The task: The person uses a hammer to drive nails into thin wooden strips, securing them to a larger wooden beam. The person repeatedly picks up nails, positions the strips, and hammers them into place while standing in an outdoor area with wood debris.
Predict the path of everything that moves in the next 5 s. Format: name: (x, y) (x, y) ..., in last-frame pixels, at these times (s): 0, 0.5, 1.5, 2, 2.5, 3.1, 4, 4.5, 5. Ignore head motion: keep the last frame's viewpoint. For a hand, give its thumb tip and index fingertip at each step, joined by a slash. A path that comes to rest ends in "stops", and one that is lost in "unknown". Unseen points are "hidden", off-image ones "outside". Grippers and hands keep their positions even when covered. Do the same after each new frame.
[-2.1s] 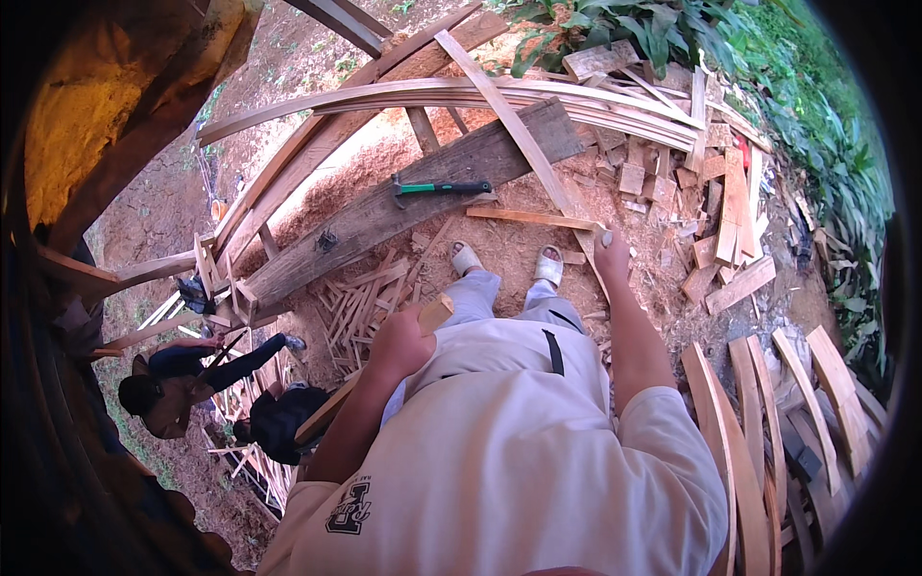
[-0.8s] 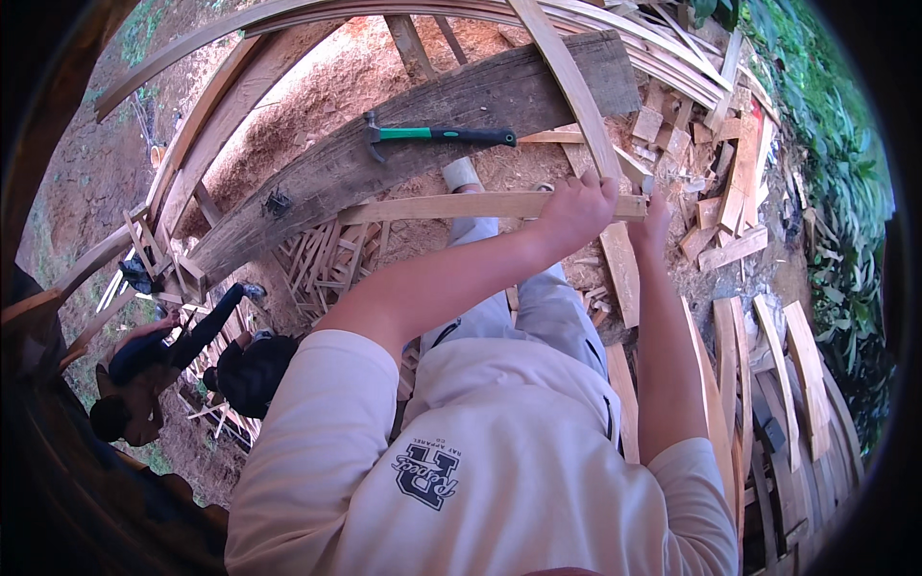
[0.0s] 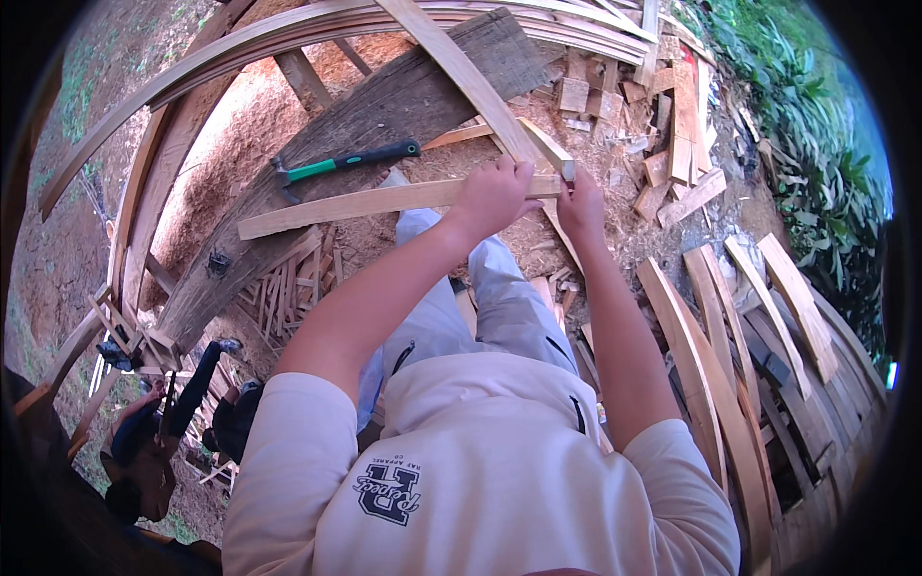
straight pale wooden strip: (403, 197) (401, 197) (434, 191) (444, 190) (445, 191) (442, 194) (444, 195) (429, 198) (442, 193)
L-shaped wooden frame piece: (542, 141) (541, 139) (558, 159) (559, 161) (558, 160) (555, 158) (555, 159) (551, 156) (558, 159)
left hand: (537, 206)/(518, 179) (529, 202)/(511, 177) (533, 196)/(544, 164) (539, 198)/(548, 170) (541, 200)/(549, 171) (555, 206)/(560, 176) (557, 208)/(560, 177) (548, 208)/(550, 182) (550, 201)/(554, 174)
right hand: (559, 178)/(569, 158) (556, 187)/(561, 157) (541, 192)/(549, 163) (540, 195)/(544, 164) (540, 195)/(542, 164) (553, 199)/(553, 169) (552, 204)/(554, 171) (555, 204)/(560, 169) (549, 198)/(553, 166)

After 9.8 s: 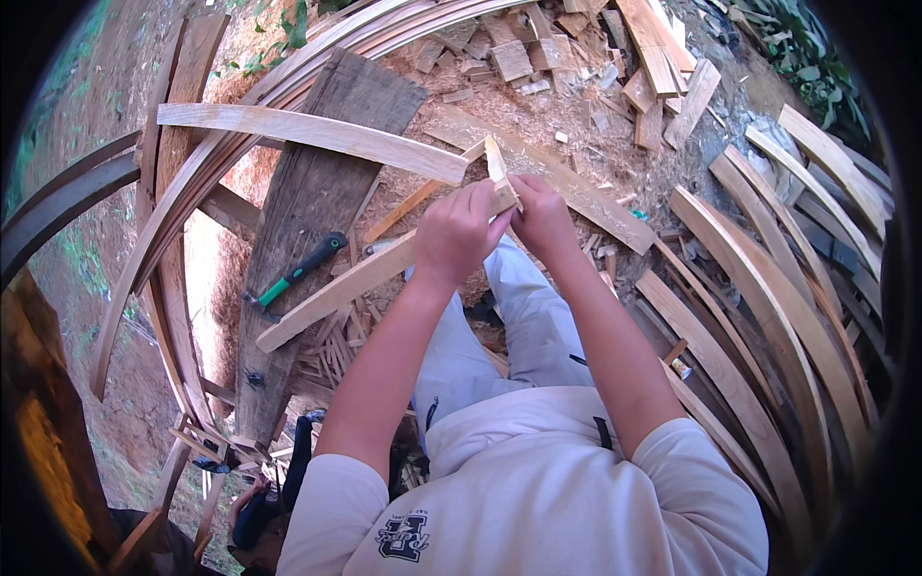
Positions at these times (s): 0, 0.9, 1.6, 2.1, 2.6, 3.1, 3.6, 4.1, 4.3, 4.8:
claw hammer with green and black handle: (287, 279) (294, 277) (565, 195) (562, 223) (566, 225) (572, 234) (563, 227) (592, 222) (575, 179) (548, 156)
left hand: (506, 212)/(490, 190) (525, 199)/(501, 190) (520, 194)/(497, 186) (518, 197)/(497, 189) (516, 196)/(495, 186) (521, 203)/(494, 194) (519, 201)/(493, 195) (522, 201)/(492, 193) (509, 205)/(486, 194) (482, 219)/(473, 189)
right hand: (512, 205)/(508, 176) (313, 266)/(311, 255) (586, 271)/(581, 254) (596, 287)/(601, 265) (591, 291)/(596, 266) (597, 299)/(600, 275) (597, 297)/(602, 273) (597, 291)/(606, 274) (555, 238)/(567, 229) (515, 195)/(523, 193)

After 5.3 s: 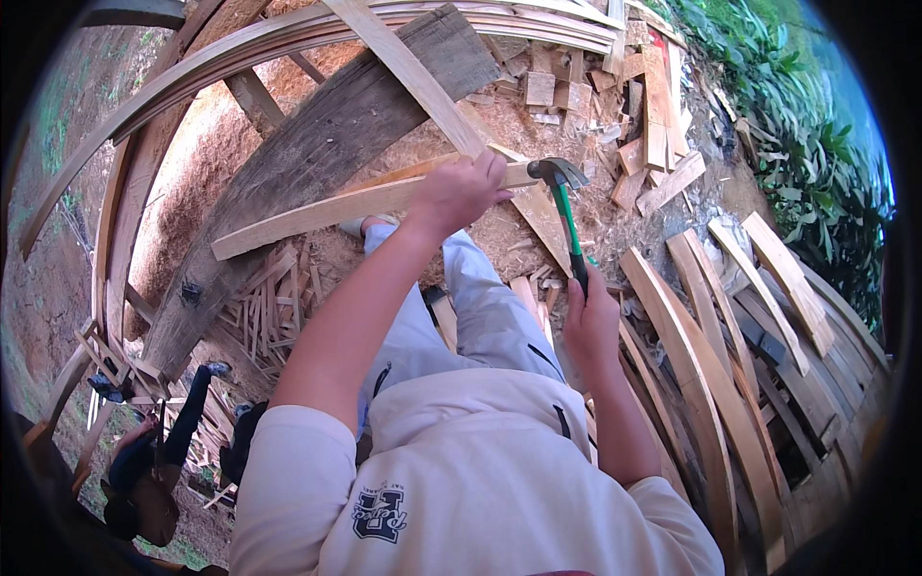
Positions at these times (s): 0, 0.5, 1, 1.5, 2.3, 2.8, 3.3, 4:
claw hammer with green and black handle: (568, 223) (621, 212) (578, 212) (593, 197) (626, 195) (563, 214) (662, 229) (599, 265)
straight pale wooden strip: (375, 200) (371, 198) (371, 199) (372, 188) (371, 189) (374, 186) (370, 181) (385, 183)
L-shaped wooden frame piece: (507, 154) (505, 150) (505, 155) (522, 150) (520, 156) hidden hidden (529, 159)
left hand: (508, 197)/(489, 171) (511, 191)/(489, 170) (512, 194)/(494, 171) (510, 185)/(504, 153) (510, 184)/(512, 134) (507, 183)/(509, 135) (507, 178)/(510, 128) (497, 186)/(502, 135)
right hand: (575, 280)/(580, 266) (594, 281)/(599, 275) (580, 275)/(587, 274) (587, 270)/(593, 271) (599, 264)/(603, 268) (580, 273)/(588, 270) (595, 277)/(600, 273) (570, 304)/(577, 299)

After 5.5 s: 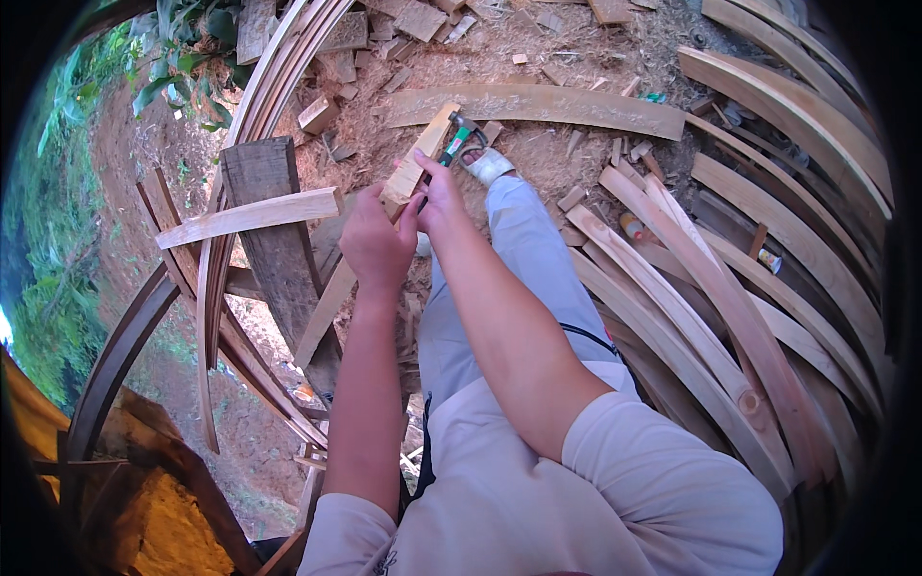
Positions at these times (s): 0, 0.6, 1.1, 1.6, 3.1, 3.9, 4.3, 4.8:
claw hammer with green and black handle: (448, 154) (439, 154) (422, 138) (557, 102) hidden hidden (632, 194) (658, 175)
straight pale wooden strip: (341, 282) (334, 283) (339, 257) (324, 278) stops
L-shaped wooden frame piece: (431, 138) (424, 140) (403, 139) stops
left hand: (417, 199)/(381, 187) (404, 201)/(369, 183) (360, 258)/(319, 245) (379, 348)/(373, 342) (349, 367)/(350, 367) (344, 391)/(336, 389) (319, 387)/(312, 384) (367, 260)/(366, 254)
right hand: (418, 148)/(409, 156) (410, 150)/(403, 160) (401, 132)/(403, 144) (559, 114)/(568, 129) (607, 257)/(616, 261) (631, 268)/(639, 274) (629, 216)/(639, 227) (655, 203)/(669, 209)

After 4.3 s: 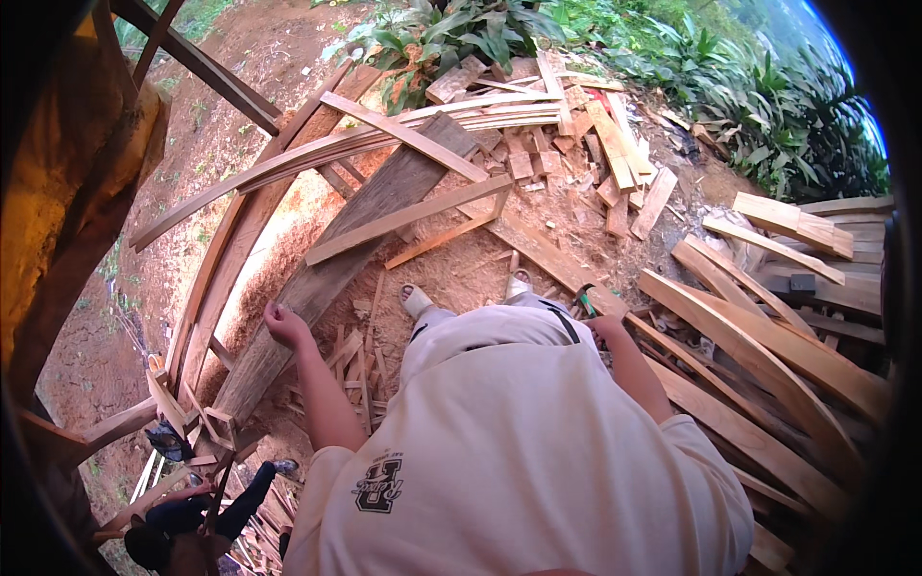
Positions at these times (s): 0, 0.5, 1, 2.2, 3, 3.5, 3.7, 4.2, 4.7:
claw hammer with green and black handle: (588, 307) (604, 309) (584, 345) (572, 369) (577, 370) (582, 362) (585, 360) (590, 360) (593, 353)
small metal nail: hidden (456, 220) (476, 195) (471, 184) (482, 186) (493, 184) (494, 179) (500, 181) (503, 184)
left hand: (277, 307)/(271, 301) (465, 220)/(463, 219) (483, 200)/(482, 193) (472, 186)/(469, 184) (481, 190)/(480, 187) (495, 187)/(492, 184) (494, 182)/(491, 179) (497, 183)/(494, 180) (500, 186)/(499, 183)
right hand: (580, 322)/(584, 330) (596, 324)/(603, 333) (577, 359)/(583, 365) (567, 381)/(570, 383) (571, 381)/(575, 392) (579, 375)/(586, 386) (583, 374)/(590, 385) (589, 372)/(596, 381) (591, 366)/(600, 375)

